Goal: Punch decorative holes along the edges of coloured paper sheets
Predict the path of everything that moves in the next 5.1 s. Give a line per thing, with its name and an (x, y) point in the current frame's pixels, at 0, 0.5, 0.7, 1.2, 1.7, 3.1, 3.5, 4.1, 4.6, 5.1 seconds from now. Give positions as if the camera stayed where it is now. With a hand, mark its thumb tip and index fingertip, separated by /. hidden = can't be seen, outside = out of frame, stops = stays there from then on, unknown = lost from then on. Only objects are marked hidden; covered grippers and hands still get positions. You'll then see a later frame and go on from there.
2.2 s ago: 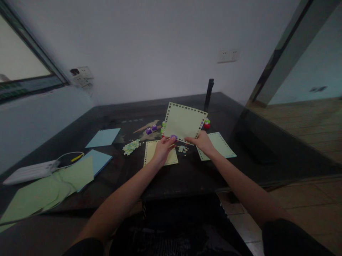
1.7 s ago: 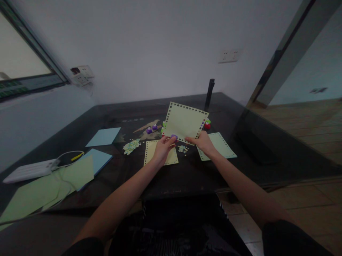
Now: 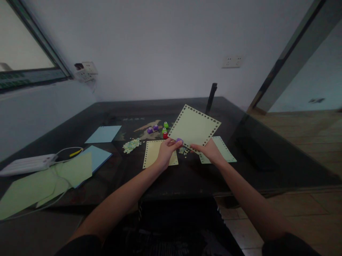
pale green punched paper sheet: (193, 128) (195, 130) (195, 131) (194, 129) (195, 129) (197, 127) (198, 125) (234, 122) (234, 129) (232, 129)
purple craft punch: (179, 142) (181, 143) (181, 143) (181, 141) (181, 142) (179, 148) (181, 147) (186, 141) (195, 128) (197, 125)
left hand: (182, 142)/(181, 139) (184, 143)/(183, 140) (185, 143)/(183, 140) (185, 142)/(183, 140) (185, 143)/(183, 143) (175, 153)/(185, 143) (180, 151)/(184, 142) (187, 143)/(187, 136) (197, 130)/(196, 130) (199, 128)/(197, 130)
right hand: (191, 145)/(191, 140) (191, 147)/(191, 139) (192, 146)/(193, 136) (192, 146)/(191, 143) (194, 144)/(193, 141) (197, 142)/(196, 140) (199, 138)/(198, 137) (233, 135)/(235, 130) (238, 138)/(238, 136) (238, 139)/(237, 136)

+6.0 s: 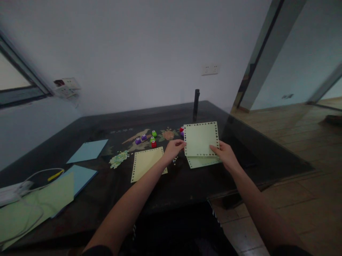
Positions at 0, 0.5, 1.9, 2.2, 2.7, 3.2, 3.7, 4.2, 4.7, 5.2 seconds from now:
pale green punched paper sheet: (201, 139) (199, 143) (200, 153) (201, 154) (201, 154) (196, 154) stops
left hand: (186, 144)/(187, 146) (187, 149)/(183, 146) (189, 157)/(191, 157) (188, 152)/(186, 143) (190, 154)/(187, 143) (161, 150)/(165, 145) (146, 157)/(144, 150) stops
right hand: (209, 146)/(209, 143) (212, 146)/(213, 143) (215, 154)/(214, 148) (214, 151)/(213, 147) (213, 151)/(211, 148) (197, 144)/(195, 138) (158, 154)/(159, 146) (159, 156)/(160, 148) (159, 155)/(160, 148) (160, 148)/(161, 148)

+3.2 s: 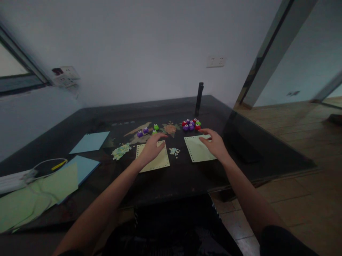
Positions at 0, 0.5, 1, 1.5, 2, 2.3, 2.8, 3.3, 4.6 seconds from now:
yellow punched paper sheet: (153, 156) (153, 156) (153, 156) (153, 156) (152, 155) (150, 155) (148, 147) (150, 140) (124, 127)
left hand: (164, 143)/(168, 138) (148, 150)/(146, 143) (149, 151)/(146, 144) (149, 151)/(146, 145) (147, 150)/(144, 143) (142, 144)/(143, 140) (137, 136)/(136, 136) (148, 146)/(150, 139) (139, 136)/(138, 132)
right hand: (200, 138)/(198, 132) (160, 147)/(161, 140) (161, 149)/(162, 141) (161, 149)/(162, 142) (162, 141)/(163, 142) (162, 139)/(161, 140) (159, 141)/(158, 141) (162, 133)/(161, 134) (153, 128)/(159, 127)

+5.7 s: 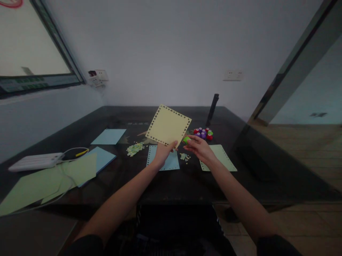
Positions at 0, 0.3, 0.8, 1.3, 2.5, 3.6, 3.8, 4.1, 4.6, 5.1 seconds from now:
yellow punched paper sheet: (168, 127) (169, 127) (172, 127) (171, 128) (175, 129) stops
right hand: (187, 141)/(187, 137) (186, 142)/(186, 138) (186, 143)/(187, 139) (184, 144)/(186, 139) (183, 146)/(185, 143) (183, 146)/(184, 143) (183, 146)/(184, 143) stops

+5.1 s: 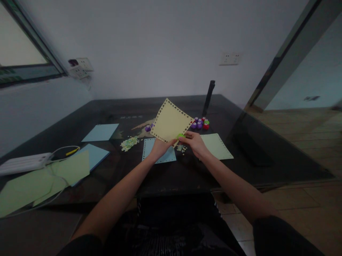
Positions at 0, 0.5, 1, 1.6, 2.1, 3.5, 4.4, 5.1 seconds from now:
lime green craft punch: (181, 136) (181, 136) (181, 136) (181, 135) (185, 133) (185, 132) (208, 123) (207, 123)
left hand: (176, 139)/(175, 130) (176, 139)/(174, 129) (176, 138)/(175, 130) (175, 137)/(174, 129) (172, 135)/(171, 134) (171, 136)/(173, 135) (175, 140)/(175, 139) (176, 140)/(175, 138)
right hand: (178, 138)/(179, 137) (178, 138)/(179, 136) (179, 137)/(179, 135) (179, 137)/(179, 134) (187, 127)/(182, 133) (183, 136)/(182, 130) (207, 127)/(210, 126) (203, 127)/(207, 125)

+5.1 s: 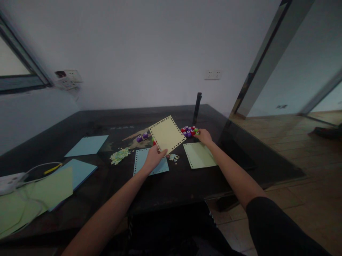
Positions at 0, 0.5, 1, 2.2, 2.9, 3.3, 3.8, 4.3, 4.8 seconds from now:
yellow punched paper sheet: (167, 135) (173, 139) (180, 141) (202, 154) stops
left hand: (168, 150)/(167, 148) (171, 154)/(171, 151) (168, 148)/(166, 147) (189, 157)/(190, 157) (189, 157)/(191, 156) (189, 157)/(191, 156) (180, 152)/(183, 151) (146, 154)/(145, 149) (148, 160)/(145, 151)
right hand: (194, 136)/(197, 133) (187, 131)/(186, 132) (191, 137)/(193, 137) (210, 150)/(210, 147) (211, 149)/(211, 145) (211, 150)/(210, 145) (209, 145)/(208, 143) (163, 150)/(163, 147) (161, 154)/(161, 148)

